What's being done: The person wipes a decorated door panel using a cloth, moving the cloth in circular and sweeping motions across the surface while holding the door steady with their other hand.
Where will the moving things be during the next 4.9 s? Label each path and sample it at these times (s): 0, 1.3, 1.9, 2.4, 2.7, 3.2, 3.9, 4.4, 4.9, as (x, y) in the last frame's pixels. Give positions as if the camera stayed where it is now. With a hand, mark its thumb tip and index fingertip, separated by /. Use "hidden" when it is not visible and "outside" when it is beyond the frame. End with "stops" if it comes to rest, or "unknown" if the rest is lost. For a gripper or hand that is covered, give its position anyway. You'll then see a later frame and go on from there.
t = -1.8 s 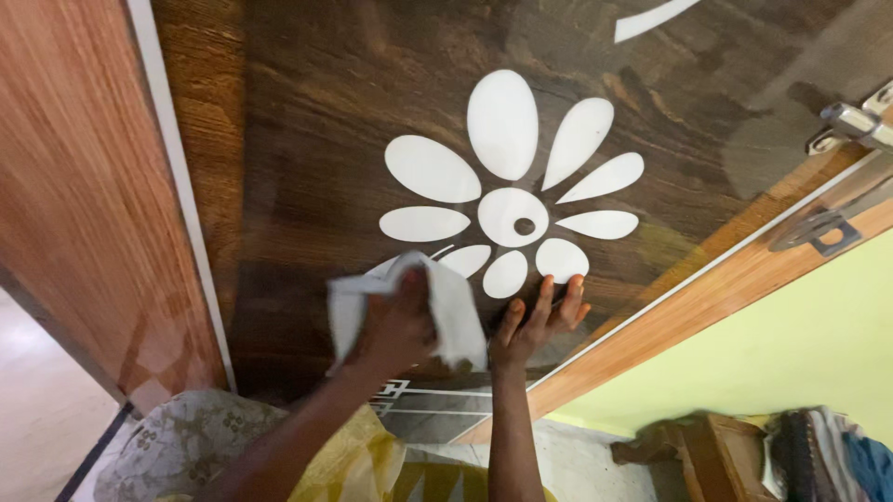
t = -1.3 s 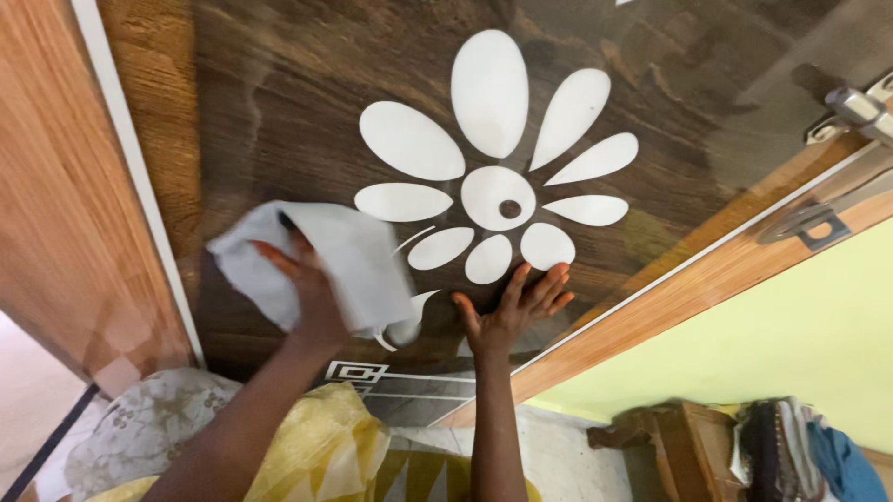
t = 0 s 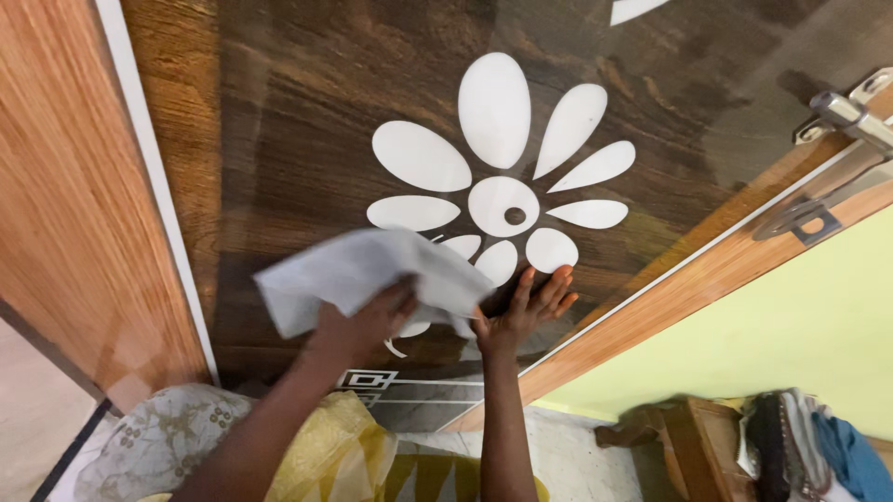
light gray cleaning cloth: (374, 276) (397, 322) (252, 253) (259, 256) (404, 312) (267, 259) (390, 319) (274, 254) (367, 288)
left hand: (407, 280)/(392, 230) (427, 340)/(430, 314) (305, 280)/(292, 234) (361, 268)/(318, 217) (449, 341)/(445, 324) (352, 264)/(266, 221) (440, 327)/(435, 293) (363, 261)/(297, 201) (426, 315)/(431, 281)

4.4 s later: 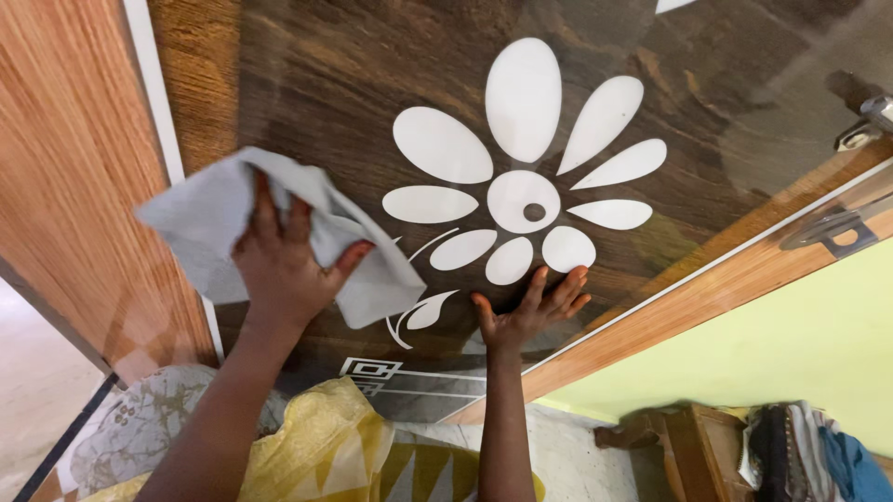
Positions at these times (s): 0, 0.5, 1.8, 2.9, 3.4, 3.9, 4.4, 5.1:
light gray cleaning cloth: (279, 234) (372, 274) (329, 264) (255, 228) (364, 278) (384, 280) (297, 239) (398, 291)
left hand: (370, 247)/(306, 181) (431, 306)/(438, 270) (398, 279)/(370, 231) (338, 245)/(248, 190) (427, 297)/(401, 254) (439, 312)/(447, 271) (376, 266)/(325, 210) (452, 323)/(461, 283)

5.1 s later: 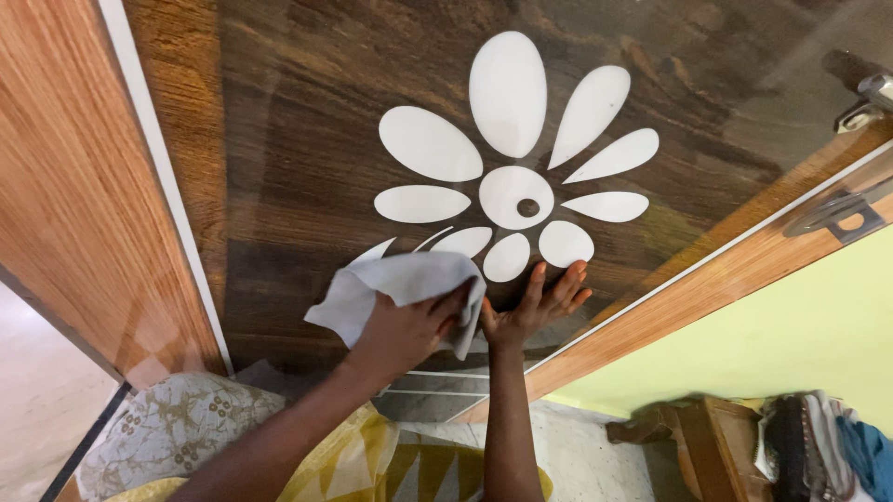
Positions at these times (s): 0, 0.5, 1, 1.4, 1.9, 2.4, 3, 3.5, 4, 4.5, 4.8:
light gray cleaning cloth: (399, 293) (380, 279) (342, 264) (417, 306) (277, 235) (311, 252) (308, 241) (372, 282) (392, 277) (530, 280) (597, 311)
left hand: (454, 323)/(462, 283) (441, 306)/(442, 261) (409, 292)/(381, 242) (463, 335)/(468, 292) (349, 262)/(320, 205) (377, 280)/(336, 218) (380, 284)/(353, 215) (415, 314)/(413, 274) (431, 339)/(441, 281) (347, 272)/(333, 232) (381, 266)/(332, 205)
right hand: (478, 293)/(544, 263) (476, 293)/(543, 264) (471, 292)/(542, 263) (483, 289)/(546, 264) (472, 292)/(544, 263) (473, 292)/(543, 263) (473, 293)/(543, 264) (472, 290)/(541, 263) (412, 376)/(411, 305) (551, 282)/(620, 289) (576, 286)/(627, 302)

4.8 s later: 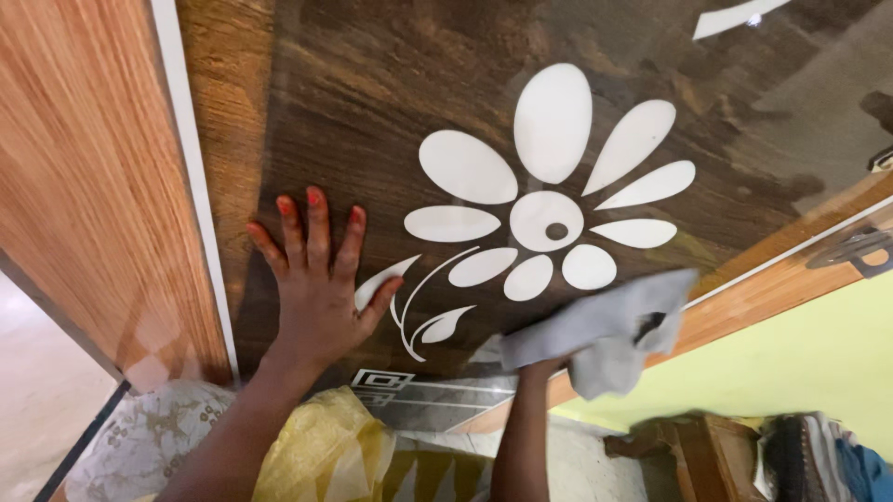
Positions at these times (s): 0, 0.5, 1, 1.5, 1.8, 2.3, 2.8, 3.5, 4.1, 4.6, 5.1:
light gray cleaning cloth: (603, 329) (464, 316) (619, 324) (460, 319) (510, 310) (607, 325) (593, 324) (467, 322) (588, 317) (531, 305) (590, 319)
left hand: (398, 275)/(357, 214) (402, 275)/(354, 214) (403, 273)/(357, 213) (401, 273)/(358, 209) (406, 286)/(359, 211) (408, 294)/(358, 215) (409, 283)/(358, 214) (406, 279)/(361, 213) (425, 293)/(361, 218) (422, 306)/(360, 220) (430, 303)/(366, 224)
right hand: (584, 303)/(633, 322) (447, 303)/(484, 292) (591, 300)/(643, 294) (443, 298)/(493, 276) (516, 290)/(554, 277) (605, 309)/(640, 300) (588, 307)/(633, 307) (445, 300)/(500, 275) (547, 293)/(603, 289) (506, 301)/(566, 277) (577, 300)/(625, 297)

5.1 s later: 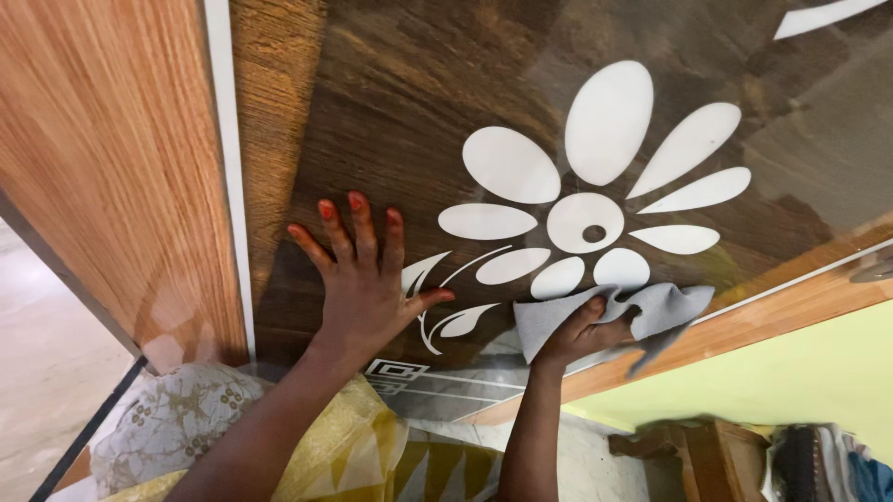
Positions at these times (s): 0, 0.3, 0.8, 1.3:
light gray cleaning cloth: (611, 321) (529, 318) (510, 312) (652, 325)
left hand: (450, 297)/(392, 215) (448, 298)/(389, 216) (431, 287)/(391, 212) (444, 288)/(402, 216)
right hand: (599, 301)/(648, 300) (517, 290)/(573, 285) (515, 281)/(564, 272) (642, 293)/(687, 298)

